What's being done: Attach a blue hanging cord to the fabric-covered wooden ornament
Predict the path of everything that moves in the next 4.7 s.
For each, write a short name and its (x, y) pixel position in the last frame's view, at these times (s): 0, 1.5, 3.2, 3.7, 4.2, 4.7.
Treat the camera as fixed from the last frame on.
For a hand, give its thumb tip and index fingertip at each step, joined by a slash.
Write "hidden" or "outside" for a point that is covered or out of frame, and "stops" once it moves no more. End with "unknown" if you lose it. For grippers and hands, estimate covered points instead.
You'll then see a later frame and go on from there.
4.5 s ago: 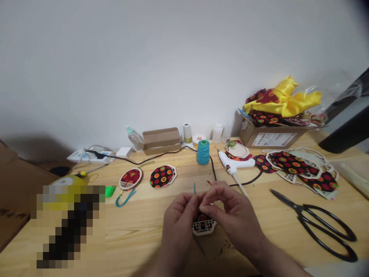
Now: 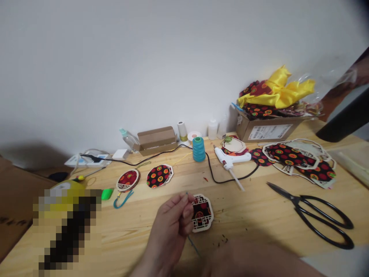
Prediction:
large black scissors: (306, 206) (298, 219) (287, 232) (306, 211) stops
blue hanging cord: (188, 231) (188, 235) (182, 235) (189, 214) (191, 221) (202, 224)
left hand: (192, 196)/(193, 200) (196, 200)/(199, 208) (177, 192)/(188, 197) (161, 193)/(195, 186) (169, 203)/(200, 188) (200, 207)/(213, 211)

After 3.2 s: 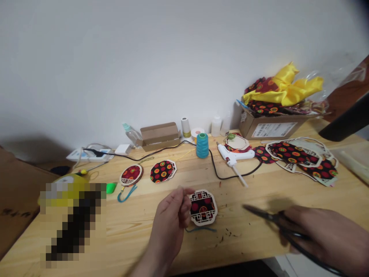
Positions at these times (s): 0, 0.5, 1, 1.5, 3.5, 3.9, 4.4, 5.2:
large black scissors: (290, 226) (310, 206) stops
blue hanging cord: (189, 228) (195, 208) (198, 214) (208, 218) (191, 194) (199, 193) (199, 192) (196, 192)
left hand: (182, 186)/(193, 192) (168, 187)/(200, 181) (177, 196)/(205, 183) (206, 201)/(218, 205) (195, 192)/(198, 200) (201, 192)/(206, 196) (201, 191)/(206, 189) (200, 191)/(203, 194)
right hand: (287, 234)/(289, 235) (268, 198)/(260, 196) (200, 210)/(201, 213) (205, 200)/(215, 209) (246, 123)/(243, 127) (202, 193)/(201, 198) (203, 197)/(200, 203) (211, 188)/(204, 185)

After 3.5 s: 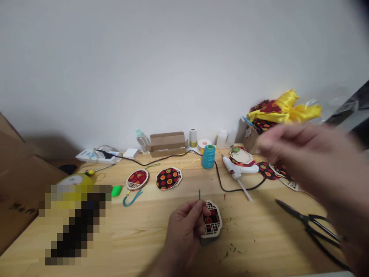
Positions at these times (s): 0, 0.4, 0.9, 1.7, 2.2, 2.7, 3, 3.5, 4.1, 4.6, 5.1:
blue hanging cord: (200, 203) (207, 202) (207, 202) (205, 201) (213, 206) (217, 206) (223, 206) (237, 191) (220, 216) (218, 217) (211, 229)
left hand: (205, 201)/(206, 210) (210, 202)/(214, 207) (210, 201)/(214, 200) (209, 201)/(211, 204) (217, 206)/(221, 214) (218, 208)/(223, 213) (218, 207)/(223, 211) (209, 201)/(211, 203) (221, 211)/(224, 219) (219, 208)/(221, 214) (214, 199)/(215, 200)
right hand: (258, 141)/(255, 145) (211, 203)/(209, 208) (211, 208)/(208, 213) (220, 199)/(213, 195) (213, 202)/(216, 211) (221, 191)/(223, 194) (244, 180)/(245, 185) (241, 164)/(243, 171) (223, 270)/outside outside outside

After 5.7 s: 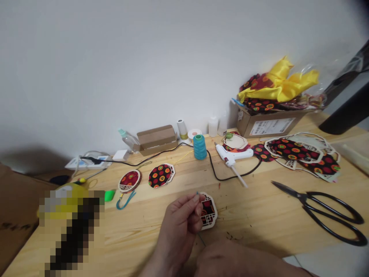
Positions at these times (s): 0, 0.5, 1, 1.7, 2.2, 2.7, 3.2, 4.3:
large black scissors: (312, 205) (312, 205) (288, 211) (235, 225) (233, 221) (240, 228) (303, 207) (304, 206)
blue hanging cord: (199, 233) (195, 236) (196, 240) (194, 241) (194, 239) (189, 232) (187, 231) (208, 227)
left hand: (202, 197)/(205, 199) (198, 196)/(202, 199) (199, 198)/(203, 202) (203, 204)/(208, 209) (202, 203)/(208, 206) (189, 197)/(192, 200) (180, 189)/(194, 194) (208, 208)/(216, 200)
right hand: outside (311, 208)/(304, 200) unknown

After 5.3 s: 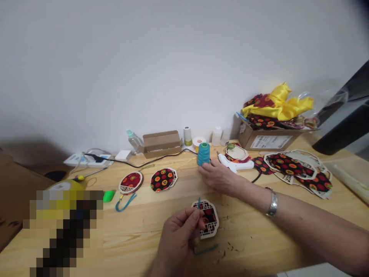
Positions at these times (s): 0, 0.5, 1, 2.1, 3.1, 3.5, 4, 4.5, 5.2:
blue hanging cord: (198, 219) (198, 211) (196, 206) (206, 208) (204, 206) (204, 206) (211, 210) (213, 211) (210, 214)
left hand: (202, 209)/(204, 220) (202, 209)/(202, 217) (201, 203)/(203, 209) (208, 204)/(214, 206) (208, 207)/(211, 205) (207, 207)/(210, 207) (213, 212)/(217, 221) (214, 213)/(218, 225) (211, 212)/(214, 228)
right hand: (206, 177)/(206, 183) (222, 96)/(221, 103) (253, 140)/(254, 151) (209, 219)/(204, 228) (210, 219)/(207, 230) (216, 203)/(209, 195) (213, 203)/(207, 208) (211, 202)/(213, 211) (208, 207)/(210, 215)

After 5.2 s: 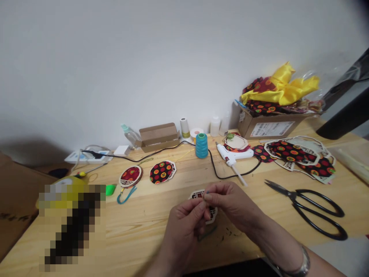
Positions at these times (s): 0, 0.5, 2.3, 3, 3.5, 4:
large black scissors: (302, 202) (302, 202) (302, 202) (303, 202) (306, 227) (245, 230)
blue hanging cord: (205, 204) (208, 200) (203, 234) (200, 226) (201, 229) (202, 230)
left hand: (207, 201)/(210, 217) (208, 205)/(214, 206) (204, 195)/(207, 199) (202, 194)/(205, 198) (204, 196)/(206, 201) (205, 200)/(208, 206)
right hand: (203, 197)/(206, 204) (210, 182)/(209, 190) outside (302, 205)/(294, 199) (289, 234)/(276, 202) (235, 243)/(242, 237)

